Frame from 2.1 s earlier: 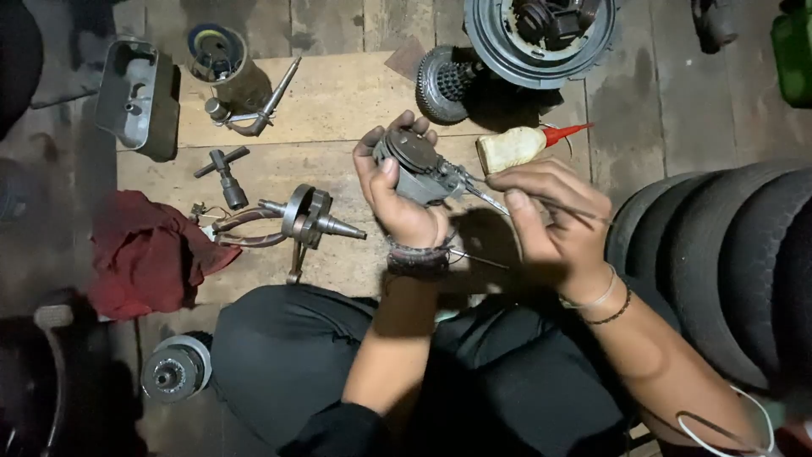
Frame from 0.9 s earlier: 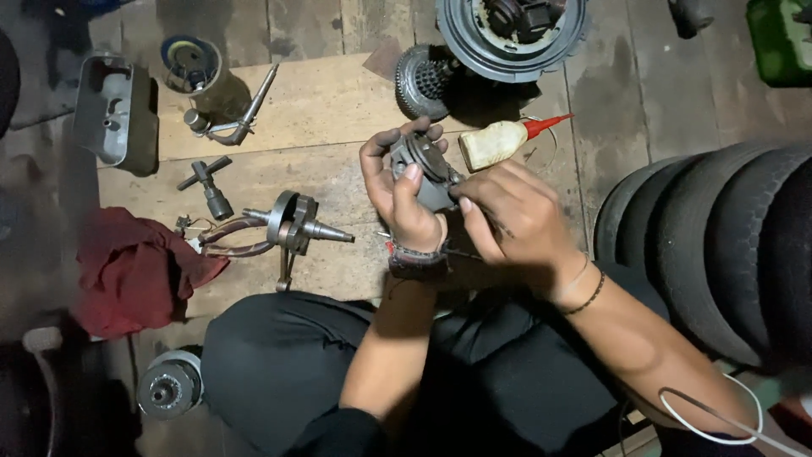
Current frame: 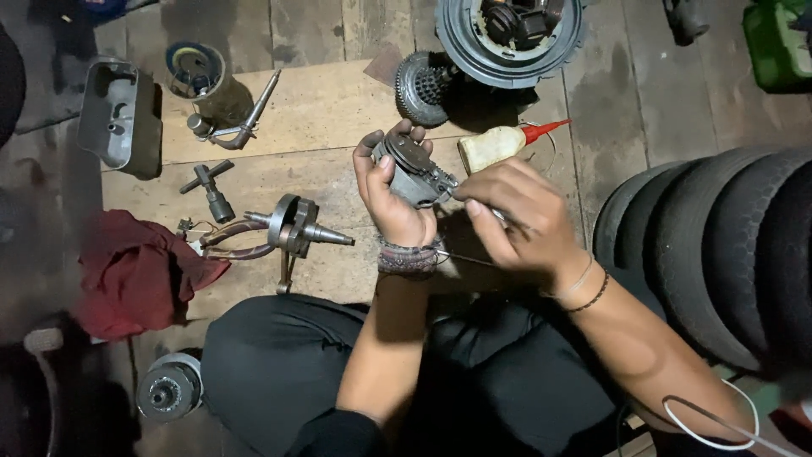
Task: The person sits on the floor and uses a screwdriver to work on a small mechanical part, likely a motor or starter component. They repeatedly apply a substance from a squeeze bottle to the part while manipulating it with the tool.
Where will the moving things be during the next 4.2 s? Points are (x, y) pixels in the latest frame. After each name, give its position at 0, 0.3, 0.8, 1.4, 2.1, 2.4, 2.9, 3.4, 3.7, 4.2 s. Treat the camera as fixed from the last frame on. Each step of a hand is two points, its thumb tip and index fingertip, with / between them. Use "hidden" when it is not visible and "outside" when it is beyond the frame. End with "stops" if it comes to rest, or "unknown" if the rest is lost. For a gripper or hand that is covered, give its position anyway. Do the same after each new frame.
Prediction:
left hand: (389, 160)/(378, 139) (385, 160)/(374, 138) (405, 171)/(386, 146) (403, 169)/(385, 146) (390, 161)/(386, 142) (394, 160)/(391, 145) (393, 161)/(394, 147) (393, 163)/(393, 146) (392, 162)/(385, 143) (392, 165)/(383, 143)
right hand: (469, 205)/(455, 204) (465, 204)/(453, 205) (460, 200)/(451, 198) (458, 197)/(447, 198) (464, 193)/(453, 194) (458, 198)/(447, 194) (457, 199)/(445, 195) (465, 196)/(454, 194) (472, 189)/(458, 191) (470, 196)/(453, 195)

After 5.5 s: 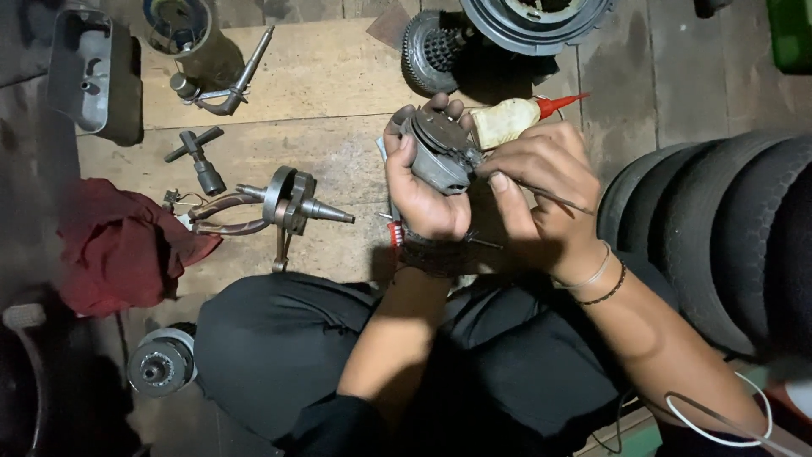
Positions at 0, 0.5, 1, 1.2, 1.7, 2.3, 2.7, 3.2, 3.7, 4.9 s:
round gray metal mechanical part: (440, 150) (445, 151) (443, 152) (445, 155) (446, 148) (439, 150) (436, 151) (436, 152) (437, 147) (460, 156)
thin metal screwdriver rod: (539, 192) (558, 160) (522, 205) (546, 170) (550, 145) (506, 200) (548, 154) (516, 195) (534, 160) (549, 130)
left hand: (412, 138)/(408, 110) (416, 144)/(413, 113) (423, 149)/(409, 115) (423, 151)/(409, 117) (416, 139)/(414, 111) (415, 142)/(406, 121) (399, 138)/(398, 121) (416, 145)/(399, 120) (428, 143)/(404, 113) (432, 138)/(438, 112)
right hand: (495, 168)/(479, 172) (528, 152)/(506, 158) (491, 189)/(477, 186) (509, 164)/(490, 171) (531, 138)/(512, 145) (476, 183)/(471, 177) (524, 143)/(500, 148) (483, 175)/(470, 178) (505, 151)/(484, 157) (513, 132)/(498, 144)

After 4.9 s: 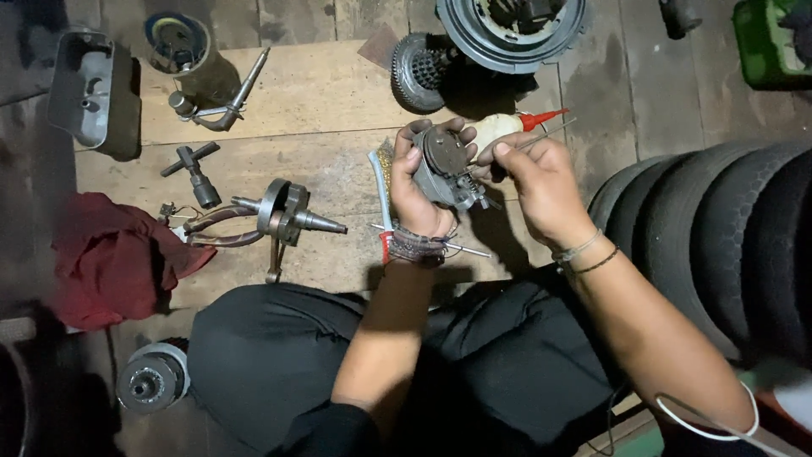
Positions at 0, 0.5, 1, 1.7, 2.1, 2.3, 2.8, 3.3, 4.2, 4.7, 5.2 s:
thin metal screwdriver rod: (527, 141) (524, 151) (526, 150) (543, 153) (535, 156) (522, 167) (541, 158) (537, 157) (525, 154) (519, 157) (508, 160)
right hand: (494, 143)/(480, 155) (503, 145)/(488, 155) (493, 160)/(478, 169) (513, 160)/(499, 168) (499, 159)/(484, 171) (489, 175)/(477, 186) (503, 158)/(489, 175) (506, 154)/(489, 170) (496, 155)/(486, 168) (487, 159)/(479, 172) (476, 169)/(467, 180)

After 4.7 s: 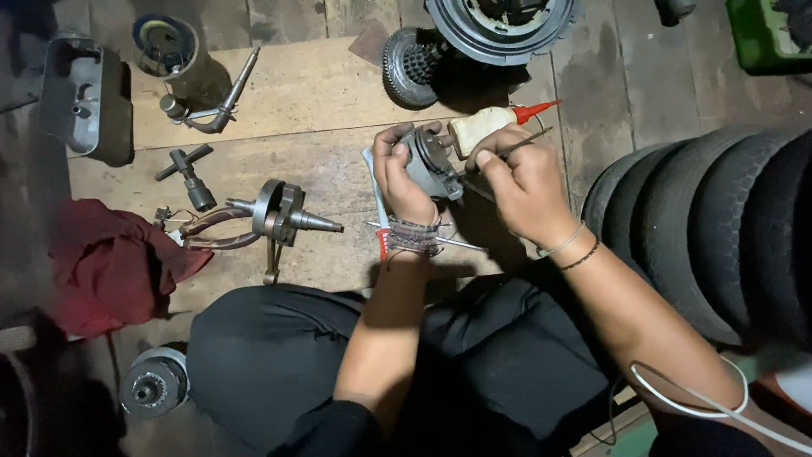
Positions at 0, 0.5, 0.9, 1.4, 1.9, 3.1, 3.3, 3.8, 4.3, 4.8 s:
round gray metal mechanical part: (430, 163) (426, 163) (431, 164) (434, 165) (434, 165) (452, 174) (451, 170) (432, 165) (412, 159) (398, 147)
thin metal screwdriver rod: (510, 150) (500, 153) (503, 151) (487, 164) (511, 146) (531, 158) (533, 148) (522, 129) (504, 143) (517, 122)
left hand: (402, 148)/(406, 130) (399, 145)/(406, 129) (401, 144)/(411, 129) (402, 149)/(414, 132) (398, 149)/(412, 128) (425, 144)/(429, 140) (425, 142)/(429, 139) (400, 134)/(409, 126) (369, 130)/(382, 122) (341, 117)/(367, 104)
right hand: (478, 153)/(470, 166) (468, 163)/(460, 175) (474, 149)/(469, 165) (463, 158)/(463, 169) (481, 151)/(474, 166) (540, 152)/(537, 161) (532, 147)/(529, 150) (503, 143)/(497, 134) (486, 153)/(475, 138) (498, 122)/(488, 113)

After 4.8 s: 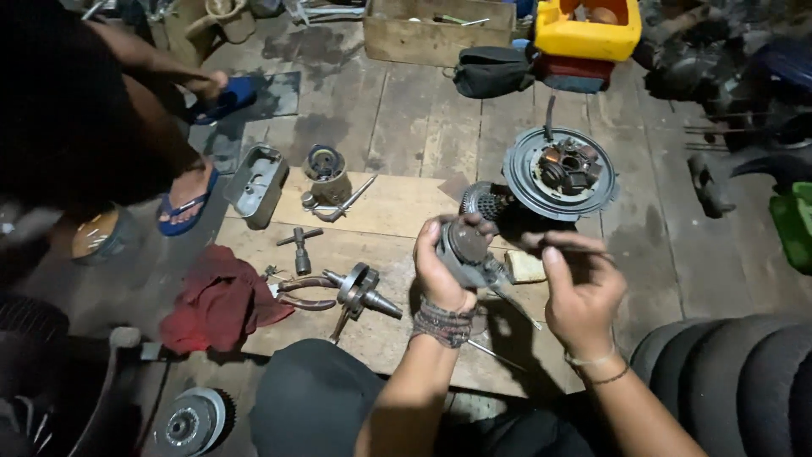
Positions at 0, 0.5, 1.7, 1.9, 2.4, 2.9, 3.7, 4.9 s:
round gray metal mechanical part: (468, 253) (444, 170) (466, 190) (469, 192) (481, 197) (480, 198) (460, 192) (460, 191)
thin metal screwdriver rod: (558, 249) (594, 214) (578, 184) (577, 184) (572, 179) (568, 180) (533, 206) (557, 202)
left hand: (433, 224)/(452, 220) (390, 132)/(424, 119) (431, 159)/(454, 153) (436, 161)/(458, 156) (453, 164)/(478, 157) (454, 164)/(478, 157) (425, 164)/(445, 159) (421, 163)/(443, 159)
right hand: (545, 246)/(539, 239) (548, 203)/(556, 204) (542, 184)/(546, 182) (545, 182)/(547, 180) (549, 179)/(553, 180) (543, 182)/(546, 181) (508, 203)/(512, 198) (526, 202)/(527, 199)

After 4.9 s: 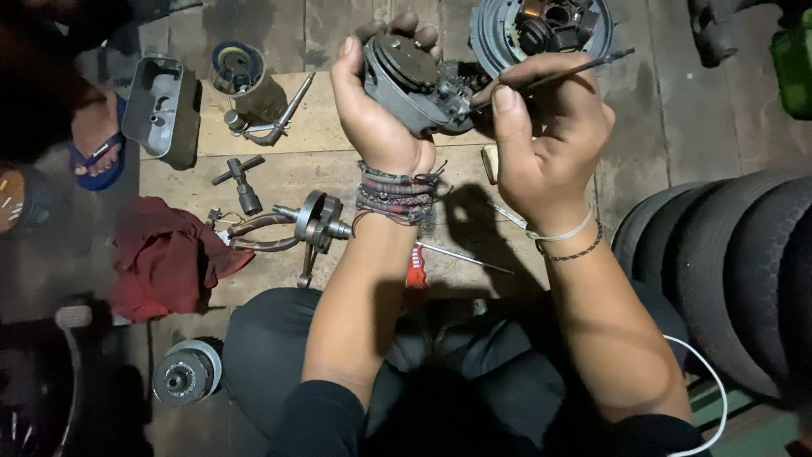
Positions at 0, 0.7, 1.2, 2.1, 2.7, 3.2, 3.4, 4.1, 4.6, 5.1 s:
round gray metal mechanical part: (414, 81) (405, 84) (402, 82) (412, 84) (407, 82) (405, 81) (411, 84) (438, 95) (452, 101) (451, 96)
thin metal screwdriver rod: (552, 79) (525, 105) (538, 103) (500, 117) (546, 118) (530, 162) (539, 137) (587, 91) (592, 70) (569, 70)
left hand: (352, 47)/(382, 34) (342, 48)/(374, 34) (336, 49)/(372, 30) (352, 53)/(381, 40) (349, 53)/(366, 31) (333, 53)/(369, 26) (349, 57)/(377, 27) (392, 44)/(424, 30) (428, 48)/(455, 41) (416, 43)/(450, 37)
right hand: (506, 86)/(507, 80) (484, 103)/(487, 92) (498, 92)/(500, 87) (477, 104)/(471, 95) (494, 108)/(496, 96) (484, 128)/(478, 124) (495, 117)/(494, 103) (527, 94)/(531, 78) (546, 75)/(542, 60) (527, 72)/(534, 59)

